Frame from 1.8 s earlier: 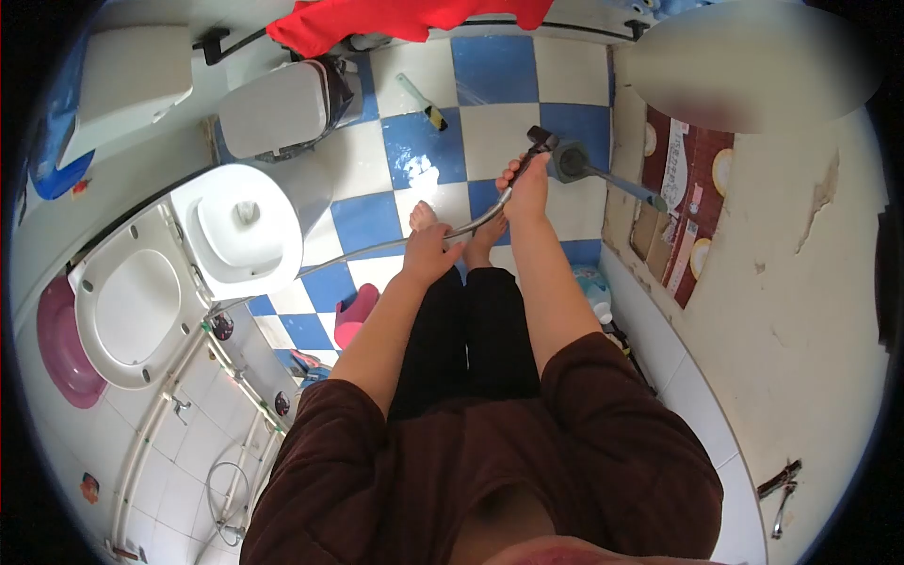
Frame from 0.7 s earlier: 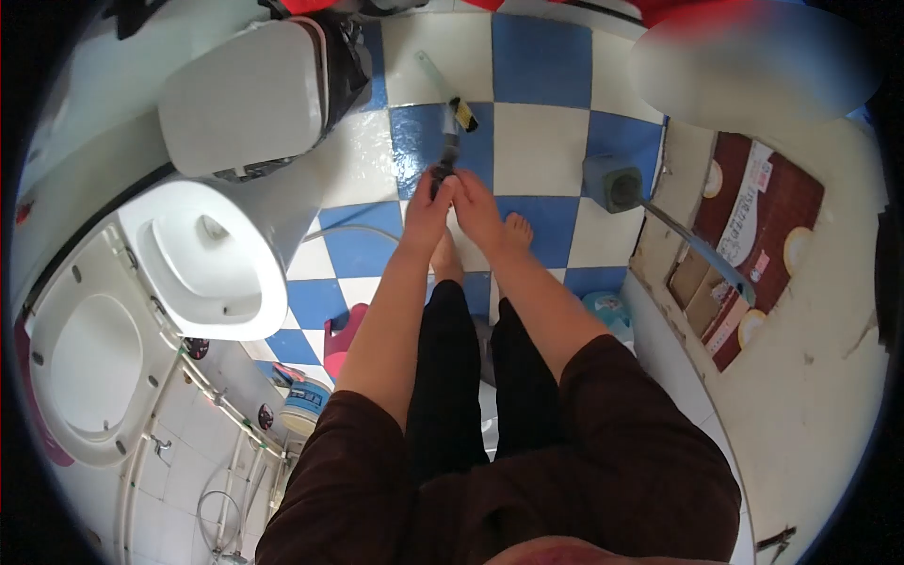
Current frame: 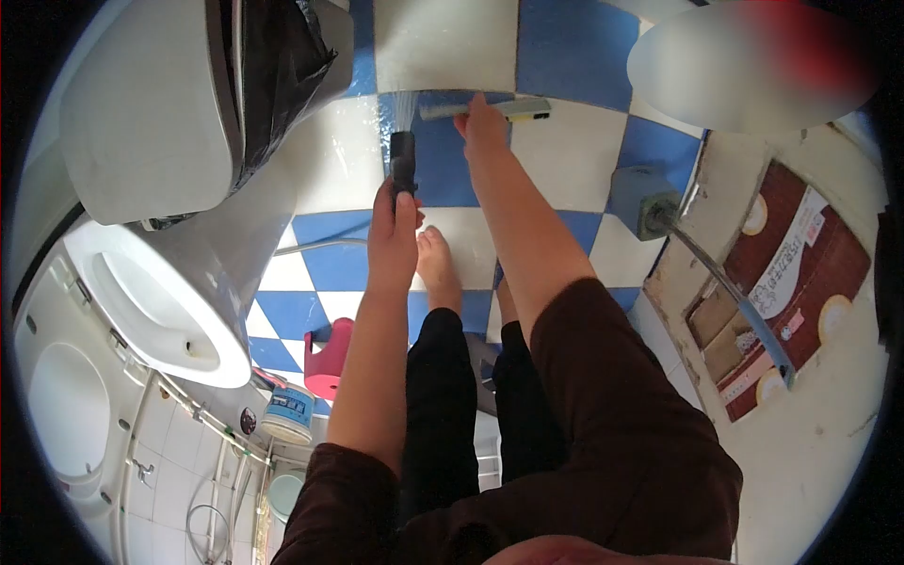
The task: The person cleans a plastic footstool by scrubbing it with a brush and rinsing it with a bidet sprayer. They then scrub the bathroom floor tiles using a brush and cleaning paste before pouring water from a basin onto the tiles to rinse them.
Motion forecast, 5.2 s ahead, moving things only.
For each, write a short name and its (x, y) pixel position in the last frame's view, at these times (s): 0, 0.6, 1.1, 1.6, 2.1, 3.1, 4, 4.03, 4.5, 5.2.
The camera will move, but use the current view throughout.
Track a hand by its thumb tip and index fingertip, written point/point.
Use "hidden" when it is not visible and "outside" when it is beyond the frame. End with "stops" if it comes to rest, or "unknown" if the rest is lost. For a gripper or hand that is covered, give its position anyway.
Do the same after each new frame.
black bidet sprayer with hose: (404, 168) (446, 213) (432, 208) (418, 203) (416, 205) (417, 211) (462, 214) (456, 215) (421, 221) (410, 213)
pale green scrub brush: (497, 110) (522, 40) (419, 48) (410, 123) (406, 56) (432, 67) (514, 147) (551, 142) (509, 52) (450, 10)
left hand: (406, 198)/(401, 181) (450, 239)/(448, 229) (432, 233)/(439, 227) (423, 228)/(431, 226) (423, 230)/(424, 224) (425, 235)/(424, 228) (461, 237)/(458, 232) (457, 238)/(453, 231) (427, 242)/(428, 238) (417, 233)/(418, 228)
right hand: (476, 98)/(470, 105) (516, 68)/(526, 65) (447, 73)/(449, 47) (445, 129)/(422, 106) (438, 106)/(415, 76) (453, 100)/(450, 76) (526, 179)/(528, 154) (543, 172)/(549, 146) (493, 93)/(499, 69) (459, 43)/(458, 24)

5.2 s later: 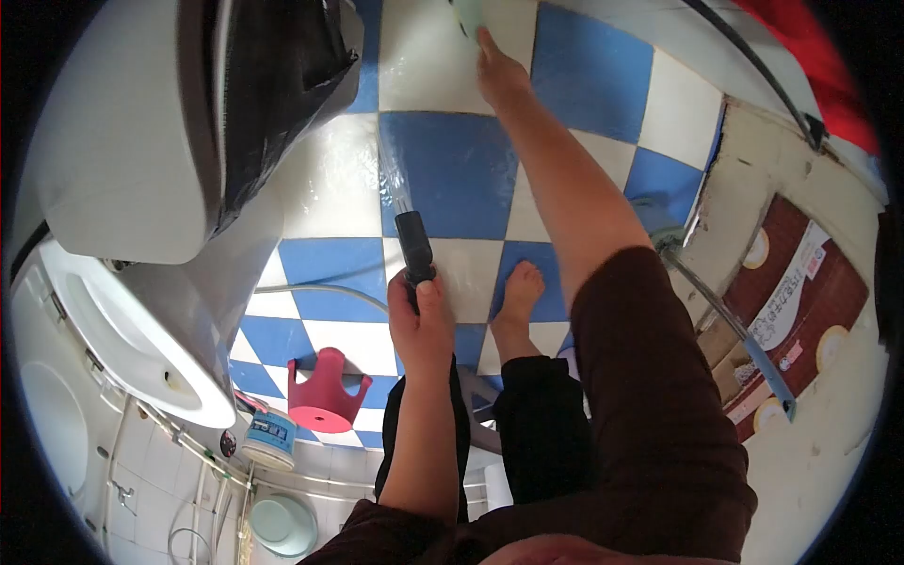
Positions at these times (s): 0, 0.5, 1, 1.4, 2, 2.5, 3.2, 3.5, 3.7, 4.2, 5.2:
black bidet sprayer with hose: (417, 253) (396, 263) (466, 294) (449, 289) (331, 305) (319, 308) (352, 309) (340, 313) (326, 316) (296, 379) (177, 512)
pale green scrub brush: (472, 24) (391, 162) (483, 190) (572, 187) (322, 158) (354, 173) (391, 208) (400, 241) stops
left hand: (426, 277)/(424, 269) (404, 285)/(411, 287) (463, 317)/(456, 312) (447, 311)/(440, 307) (338, 323)/(352, 316) (331, 334)/(319, 324) (358, 333)/(339, 311) (348, 335)/(332, 316) (337, 336)/(312, 321) (342, 429)/(288, 405) outside/(307, 561)
right hand: (472, 62)/(471, 41) (424, 200)/(414, 164) (495, 228)/(501, 202) (543, 226)/(558, 203) (339, 191)/(320, 167) (357, 215)/(351, 184) (386, 200)/(387, 180) (326, 175)/(327, 190) (323, 267)/(312, 275) (303, 387)/(303, 368) (194, 524)/(207, 509)

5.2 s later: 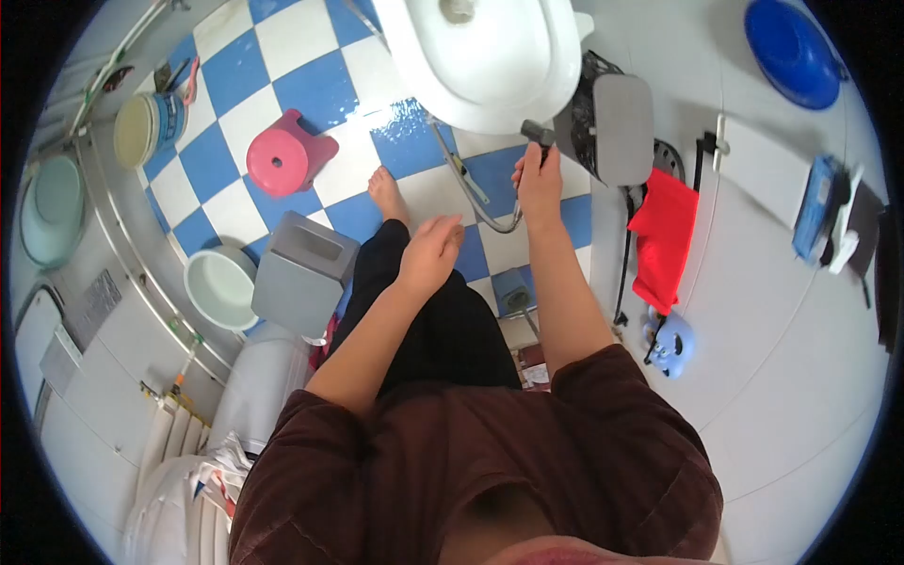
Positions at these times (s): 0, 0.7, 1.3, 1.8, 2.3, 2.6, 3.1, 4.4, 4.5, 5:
black bidet sprayer with hose: (540, 141) (389, 111) (315, 35) (345, 209) (403, 290) (406, 329) (383, 274) (414, 295) (420, 300) (422, 307)
pale green scrub brush: (469, 179) (469, 179) (469, 179) (469, 179) (469, 179) (469, 179) (469, 179) (447, 163) (408, 203) (419, 291)
gray plastic footstool: (302, 275) (302, 275) (302, 275) (302, 275) (302, 275) (302, 275) (314, 273) (306, 237) stops
left hand: (450, 240)/(457, 219) (316, 237)/(312, 216) (317, 263)/(308, 247) (363, 316)/(355, 306) (424, 337)/(419, 327) (439, 357)/(435, 349) (327, 302)/(336, 302) (410, 300)/(414, 293) (415, 304)/(419, 297) (417, 309)/(421, 303)
right hand: (526, 146)/(523, 154) (386, 125)/(402, 100) (315, 56)/(324, 33) (355, 216)/(346, 198) (410, 293)/(399, 280) (415, 329)/(403, 322) (394, 277)/(378, 271) (456, 176)/(456, 164) (422, 210)/(415, 201) (416, 279)/(419, 287)

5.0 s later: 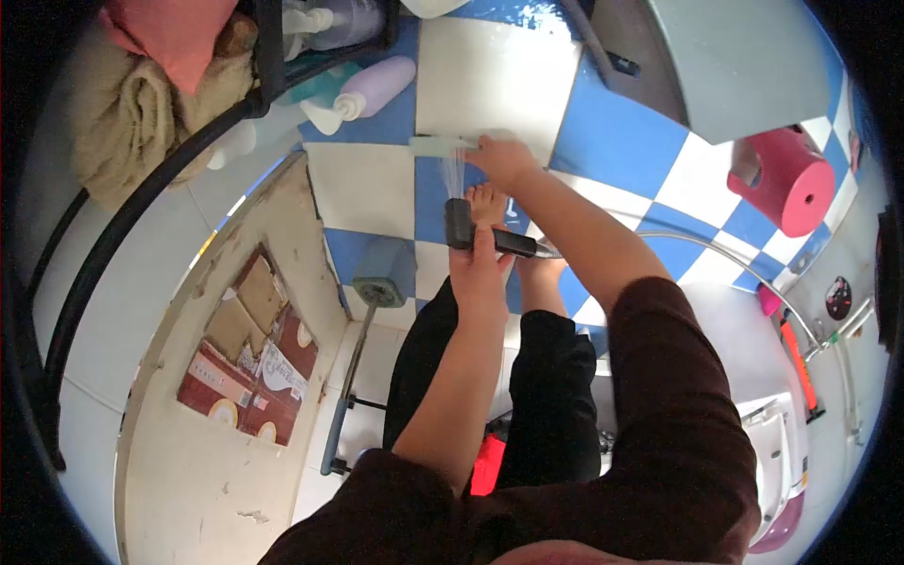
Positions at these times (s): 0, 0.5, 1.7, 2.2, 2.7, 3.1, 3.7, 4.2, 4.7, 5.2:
black bidet sprayer with hose: (483, 236) (466, 215) (462, 234) (458, 234) (455, 233) (455, 227) (529, 249) (516, 238) (614, 295) (737, 414)
pale green scrub brush: (453, 148) (432, 70) (516, 71) (516, 71) (518, 69) (460, 117) (437, 74) (474, 40) (624, 175) (745, 354)
lavender pump bottle: (373, 89) (373, 89) (407, 130) (276, 171) (277, 151) stops
left hand: (483, 222)/(485, 221) (477, 206)/(485, 192) (472, 224)/(474, 220) (496, 212)/(488, 198) (466, 220)/(472, 217) (468, 218)/(472, 214) (554, 256)/(548, 260) (535, 237)/(533, 247) (615, 279)/(589, 266) (736, 387)/(719, 368)
right hand: (486, 157)/(459, 147) (474, 100)/(440, 82) (400, 90)/(417, 79) (278, 177)/(265, 174) (530, 74)/(519, 46) (497, 140)/(469, 106) (470, 93)/(444, 69) (503, 67)/(478, 38) (614, 184)/(629, 160) (732, 355)/(728, 347)

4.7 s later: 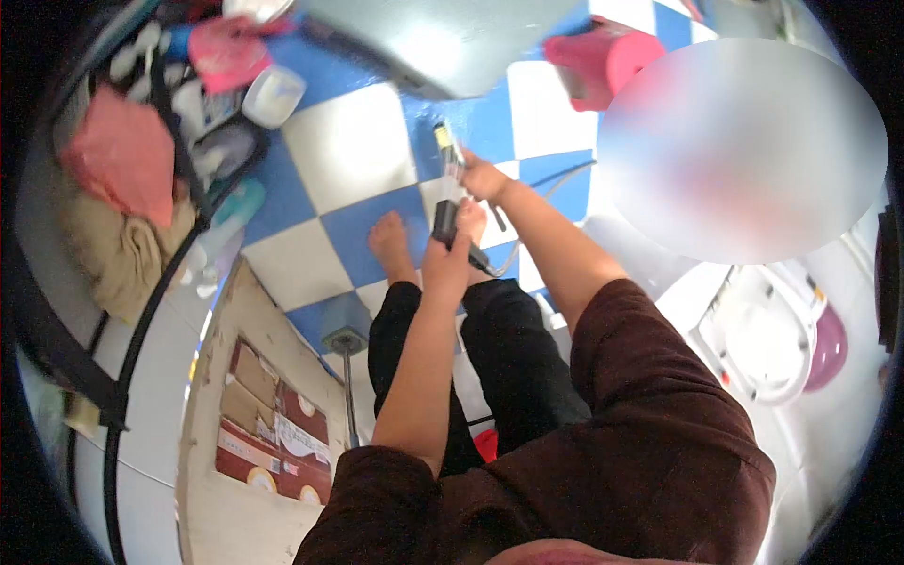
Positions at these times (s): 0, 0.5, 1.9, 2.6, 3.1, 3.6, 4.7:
black bidet sprayer with hose: (452, 234) (626, 262) (733, 232) (631, 165) (553, 129) hidden hidden
pale green scrub brush: (453, 157) (646, 223) (719, 251) (604, 172) (474, 144) (271, 105) (291, 159)
small white tub of cleaning paste: (273, 96) (273, 96) (273, 96) (273, 96) (273, 96) (273, 96) (297, 142)
left hand: (467, 228)/(452, 231) (617, 245)/(597, 241) (715, 227)/(706, 228) (575, 298)/(563, 285) (469, 286)/(467, 273) (318, 179)/(317, 171) (299, 160)/(302, 161)
right hand: (448, 167)/(458, 143) (633, 232)/(629, 228) (709, 256)/(702, 247) (601, 188)/(604, 170) (477, 160)/(481, 132) (289, 105)/(278, 101) (319, 152)/(303, 143)

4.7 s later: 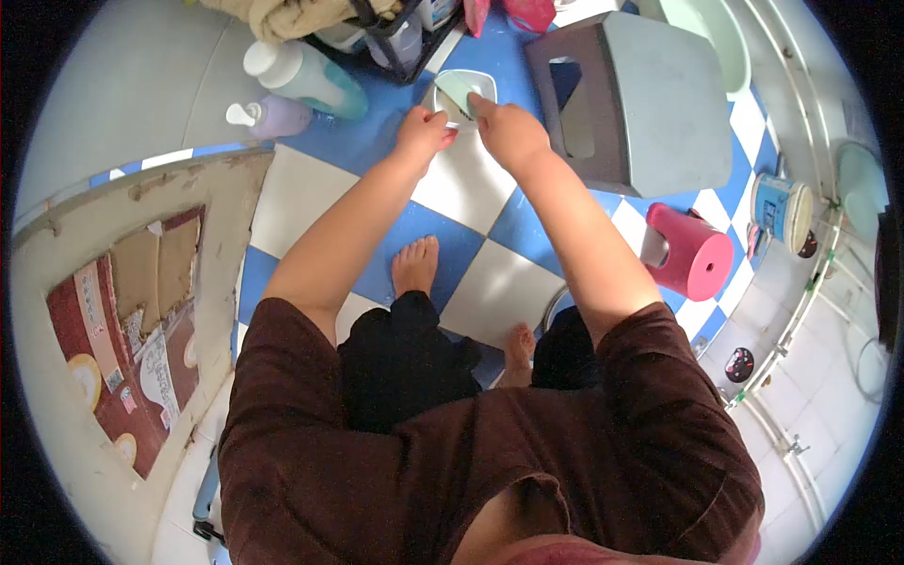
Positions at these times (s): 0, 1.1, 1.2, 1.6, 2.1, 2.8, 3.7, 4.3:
pale green scrub brush: (465, 97) (443, 120) (425, 158) (451, 98) (433, 165) (481, 115) (325, 159) (380, 140)
small white tub of cleaning paste: (463, 97) (327, 194) (328, 180) (334, 164) (338, 155) (344, 152) (297, 218) (302, 184)
left hand: (444, 113)/(441, 119) (322, 222)/(326, 222) (321, 209)/(326, 210) (326, 193)/(330, 196) (328, 182)/(334, 181) (335, 178)/(341, 179) (302, 247)/(308, 243) (305, 214)/(310, 215)
right hand: (489, 120)/(478, 100) (464, 152)/(450, 127) (459, 161)/(439, 136) (451, 148)/(441, 128) (463, 169)/(455, 147) (481, 157)/(470, 138) (353, 176)/(329, 160) (402, 148)/(397, 128)

